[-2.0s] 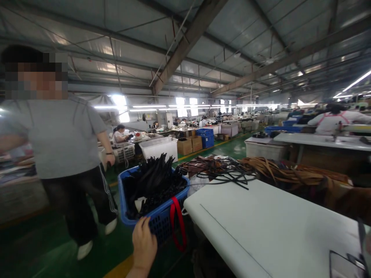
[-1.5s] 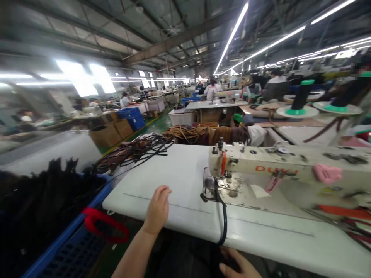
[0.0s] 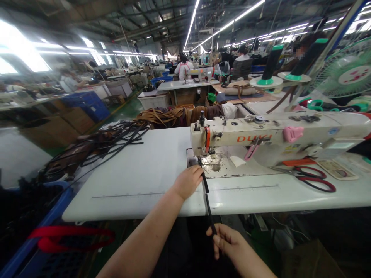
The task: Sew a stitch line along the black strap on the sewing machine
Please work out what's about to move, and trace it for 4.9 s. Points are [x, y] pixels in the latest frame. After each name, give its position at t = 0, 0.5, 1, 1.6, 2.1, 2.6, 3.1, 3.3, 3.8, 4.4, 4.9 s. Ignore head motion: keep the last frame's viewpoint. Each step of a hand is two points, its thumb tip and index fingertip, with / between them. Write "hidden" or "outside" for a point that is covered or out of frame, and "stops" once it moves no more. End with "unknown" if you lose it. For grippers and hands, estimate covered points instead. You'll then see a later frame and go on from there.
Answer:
black strap: [209, 207] [209, 206] [212, 208] [211, 205] [210, 202] [210, 197] [210, 200] [211, 202] [212, 202] [211, 202] [211, 198]
right hand: [209, 234]/[207, 235] [208, 239]/[207, 244] [219, 244]/[217, 268] [215, 235]/[216, 260] [214, 234]/[217, 258] [211, 217]/[208, 228] [213, 216]/[210, 231] [215, 219]/[212, 236] [217, 225]/[214, 247] [215, 232]/[214, 252] [214, 221]/[209, 227]

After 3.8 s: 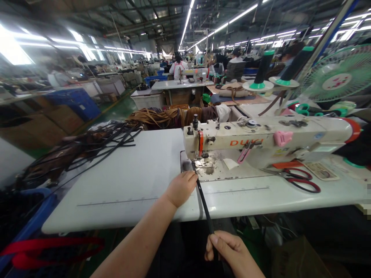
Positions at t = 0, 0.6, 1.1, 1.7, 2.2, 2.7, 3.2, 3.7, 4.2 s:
right hand: [209, 232]/[207, 253] [208, 239]/[207, 259] [207, 227]/[202, 233] [209, 235]/[207, 256] [208, 236]/[207, 257] [206, 237]/[207, 259] [206, 236]/[206, 249] [206, 236]/[202, 254] [207, 237]/[205, 260]

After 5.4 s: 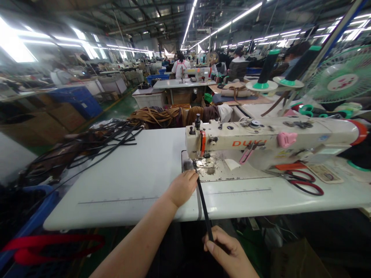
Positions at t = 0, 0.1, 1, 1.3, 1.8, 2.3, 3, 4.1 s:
right hand: [206, 241]/[206, 253] [206, 236]/[204, 246] [206, 236]/[204, 257] [207, 236]/[205, 259] [206, 237]/[205, 257] [205, 238]/[208, 249] [205, 219]/[201, 235] [208, 237]/[208, 261]

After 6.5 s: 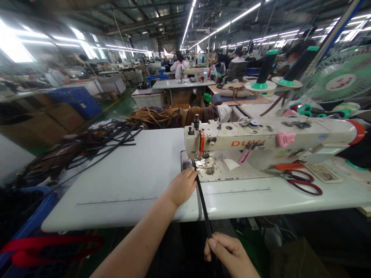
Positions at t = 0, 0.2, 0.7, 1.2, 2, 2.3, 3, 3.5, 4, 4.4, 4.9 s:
right hand: [207, 237]/[207, 259] [208, 238]/[208, 257] [206, 229]/[202, 240] [206, 236]/[202, 253] [207, 236]/[205, 257] [206, 238]/[205, 258] [208, 231]/[201, 238] [207, 236]/[203, 255] [207, 238]/[205, 258] [207, 236]/[205, 257] [206, 238]/[206, 249]

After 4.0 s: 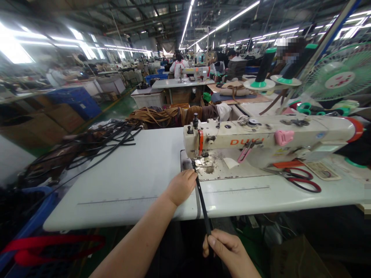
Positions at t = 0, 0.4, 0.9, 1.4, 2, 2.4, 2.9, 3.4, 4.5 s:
right hand: [207, 235]/[205, 255] [206, 234]/[205, 254] [205, 235]/[206, 246] [207, 225]/[203, 239] [202, 239]/[200, 255] [212, 244]/[208, 272] [210, 243]/[210, 266] [208, 223]/[206, 235] [207, 232]/[205, 253]

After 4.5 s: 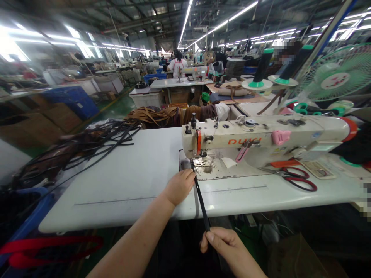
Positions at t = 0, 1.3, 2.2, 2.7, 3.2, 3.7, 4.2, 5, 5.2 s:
right hand: [205, 232]/[203, 252] [206, 226]/[201, 234] [207, 235]/[204, 255] [207, 235]/[206, 256] [203, 241]/[206, 253] [204, 227]/[199, 234] [206, 236]/[205, 257] [207, 238]/[209, 261] [207, 238]/[208, 261]

